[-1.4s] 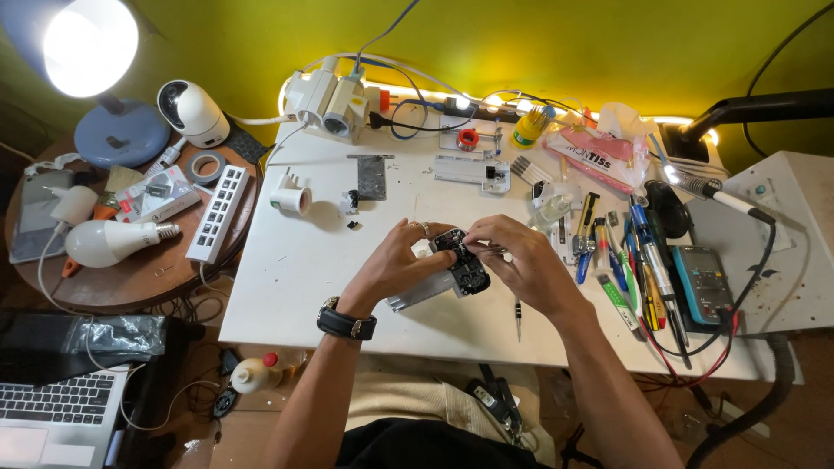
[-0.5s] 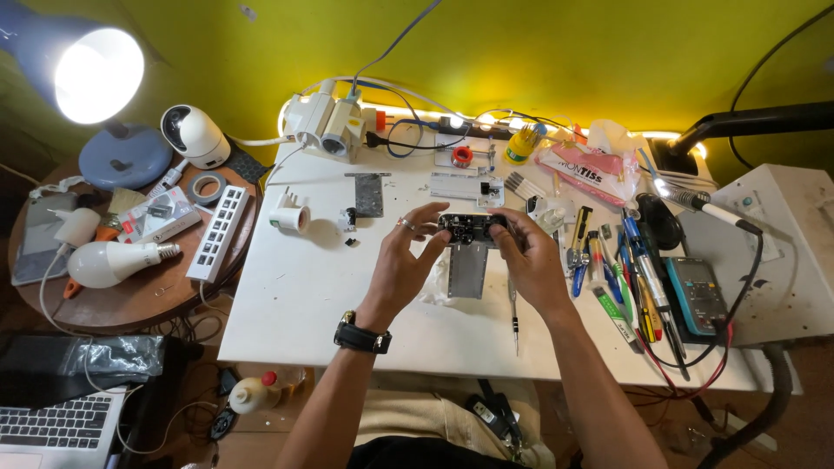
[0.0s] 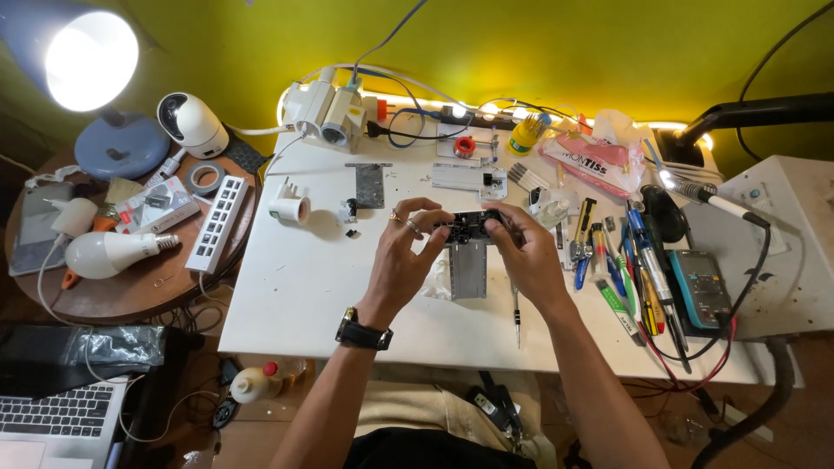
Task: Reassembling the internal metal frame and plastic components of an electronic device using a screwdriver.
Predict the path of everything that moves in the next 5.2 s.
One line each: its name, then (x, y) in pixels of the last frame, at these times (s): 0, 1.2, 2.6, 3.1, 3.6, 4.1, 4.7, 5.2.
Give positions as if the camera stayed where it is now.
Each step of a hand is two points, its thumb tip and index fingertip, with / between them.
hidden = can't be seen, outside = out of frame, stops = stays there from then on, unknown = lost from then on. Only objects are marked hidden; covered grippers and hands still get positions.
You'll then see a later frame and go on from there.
black circuit board assembly with silver metal frame: (469, 240) (439, 246) (422, 236) (426, 238) (434, 246) (437, 254) (433, 258) (429, 255)
silver precision screwdriver: (516, 305) (516, 305) (516, 305) (516, 305) (479, 300) (446, 252) (356, 139) (327, 134)
left hand: (445, 230)/(452, 220) (418, 252)/(414, 232) (408, 245)/(406, 230) (412, 250)/(407, 231) (424, 252)/(413, 232) (421, 259)/(406, 243) (421, 262)/(407, 252) (416, 267)/(408, 257)
right hand: (490, 222)/(484, 207) (478, 203)/(470, 194) (573, 264)/(584, 248) (523, 252)/(521, 249) (514, 266)/(520, 249) (515, 211)/(511, 199) (429, 143)/(445, 124) (425, 141)/(440, 122)

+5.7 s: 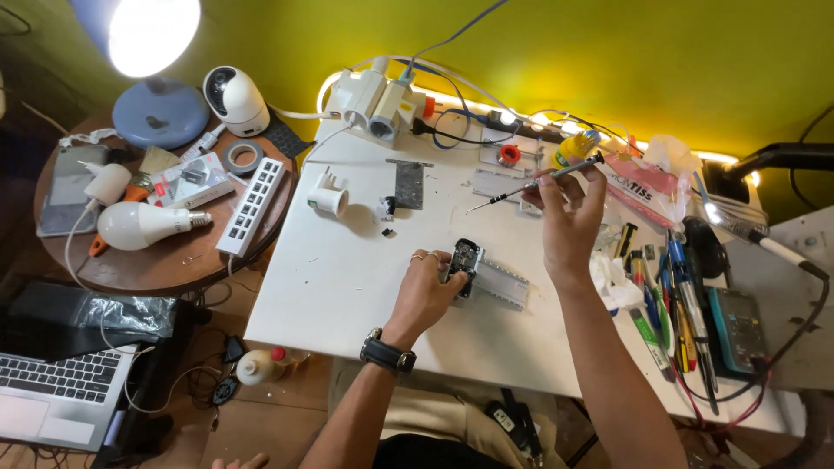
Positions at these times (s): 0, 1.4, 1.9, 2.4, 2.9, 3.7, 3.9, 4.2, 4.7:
black circuit board assembly with silver metal frame: (476, 271) (497, 285) (497, 285) (497, 285) (497, 285) (490, 267) (495, 257) stops
silver precision screwdriver: (538, 182) (621, 247) (632, 238) (633, 239) (632, 232) (625, 237) (633, 236) (639, 234) (555, 241)
left hand: (462, 278)/(448, 264) (499, 230)/(502, 232) (505, 235)/(507, 228) (509, 240)/(508, 232) (519, 247)/(509, 225) (471, 267)/(465, 257) (477, 261)/(474, 248) (474, 260)/(469, 243) (478, 261)/(467, 247)
right hand: (546, 179)/(576, 162) (633, 248)/(708, 240) (640, 241)/(738, 233) (637, 242)/(739, 230) (627, 233)/(732, 215) (626, 236)/(722, 218) (634, 235)/(733, 219) (636, 234)/(738, 219) (544, 249)/(607, 217)

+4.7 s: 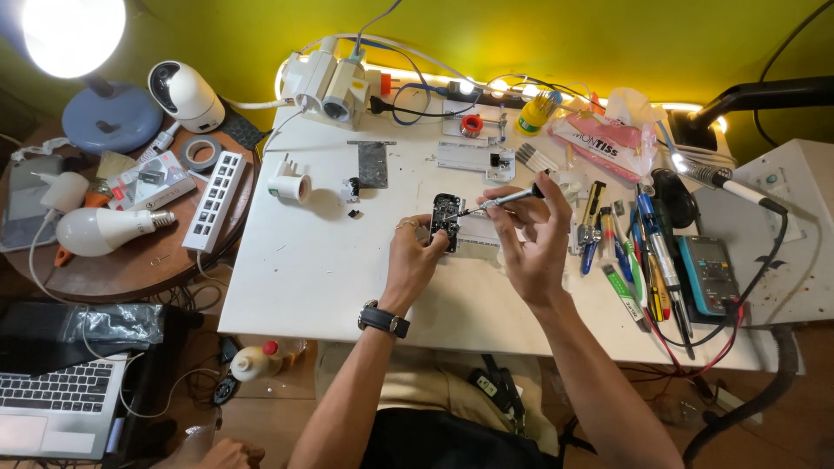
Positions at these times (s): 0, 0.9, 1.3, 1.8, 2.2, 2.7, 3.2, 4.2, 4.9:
silver precision screwdriver: (500, 199) (486, 201) (470, 202) (463, 180) (452, 185) (454, 185) (464, 196) (453, 189) (455, 193)
right hand: (494, 211)/(547, 170) (479, 211)/(516, 169) (462, 211)/(490, 171) (454, 194)/(476, 147) (445, 202)/(460, 153) (445, 201)/(462, 160) (450, 206)/(472, 172) (445, 206)/(456, 166) (446, 207)/(463, 170)

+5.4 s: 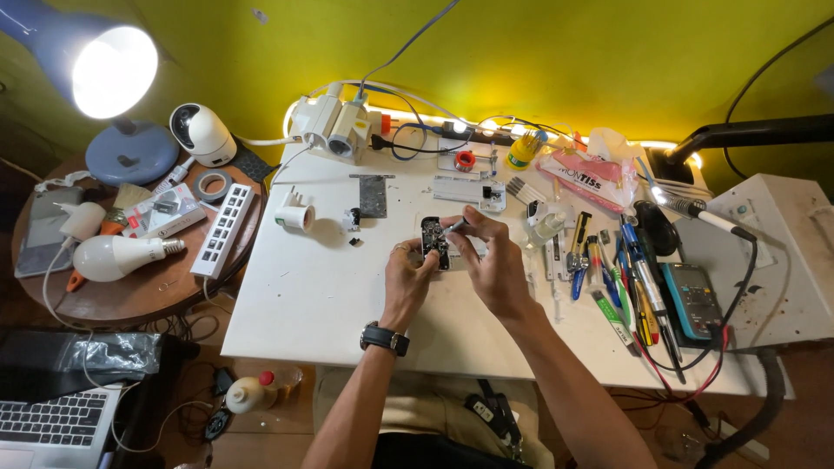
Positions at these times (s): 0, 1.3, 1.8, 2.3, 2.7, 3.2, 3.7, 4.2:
black circuit board assembly with silver metal frame: (442, 244) (439, 243) (438, 241) (439, 241) (440, 235) (421, 225) (382, 229) (333, 213)
silver precision screwdriver: (455, 227) (449, 225) (452, 233) (451, 232) (529, 246) (535, 246) (445, 253) (476, 280)
left hand: (443, 251)/(432, 244) (437, 251)/(430, 244) (436, 250)/(427, 243) (435, 250)/(425, 242) (428, 246)/(421, 237) (408, 240)/(395, 221) (371, 244)/(355, 213) (325, 227)/(300, 200)
right hand: (447, 236)/(468, 209) (439, 235)/(460, 203) (443, 239)/(470, 214) (445, 239)/(474, 213) (524, 237)/(534, 206) (539, 269)/(535, 240) (444, 253)/(443, 240) (419, 209)/(419, 201)

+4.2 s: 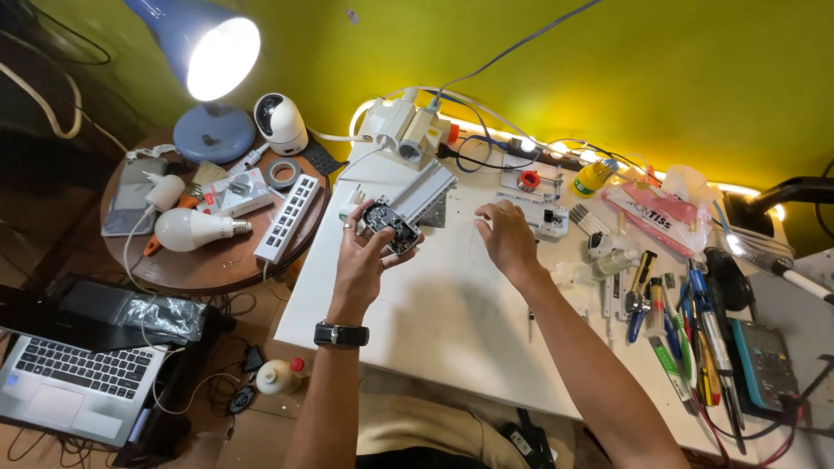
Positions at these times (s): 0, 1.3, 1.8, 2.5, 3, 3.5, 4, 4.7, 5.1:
black circuit board assembly with silver metal frame: (400, 218) (484, 262) (488, 252) (500, 253) (493, 256) (512, 265) stops
silver precision screwdriver: (530, 313) (530, 313) (530, 313) (530, 313) (574, 283) (613, 258) (597, 257) stops
left hand: (391, 230)/(369, 200) (470, 262)/(479, 241) (486, 259)/(489, 247) (487, 252)/(489, 252) (480, 257)/(482, 256) (498, 266)/(499, 268) (501, 265)/(505, 267) stops
right hand: (479, 223)/(479, 216) (530, 256)/(532, 256) (489, 248)/(498, 257) (544, 275)/(556, 267) (565, 289)/(582, 260) (596, 264)/(700, 243) (582, 264)/(674, 243) stops

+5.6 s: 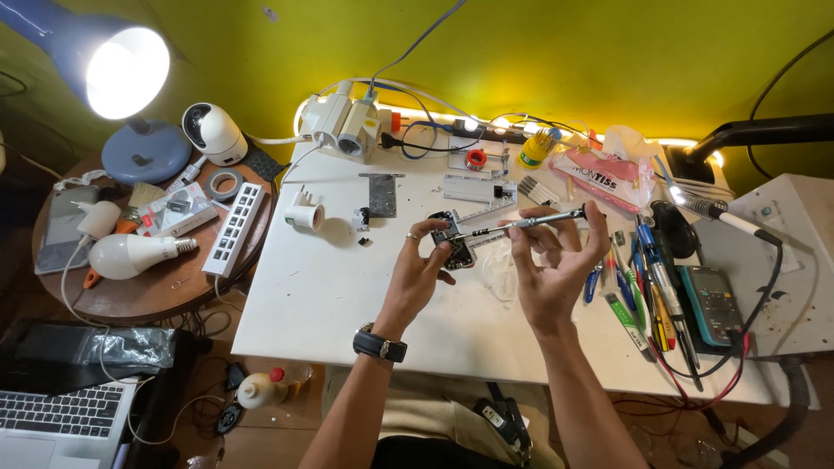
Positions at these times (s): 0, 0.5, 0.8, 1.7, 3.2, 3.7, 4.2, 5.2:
black circuit board assembly with silver metal frame: (460, 237) (444, 242) stops
silver precision screwdriver: (526, 223) (516, 231) (500, 239) (491, 240) (461, 235) (461, 236) (451, 233) (463, 237)
left hand: (447, 242)/(444, 225) (439, 258)/(418, 227) (439, 258)/(420, 229) stops
right hand: (517, 230)/(596, 202) (508, 240)/(576, 204) (491, 253)/(543, 214) (481, 249)/(519, 212) (451, 242)/(472, 210) (452, 248)/(474, 216) (450, 247)/(463, 207) (452, 247)/(471, 219)

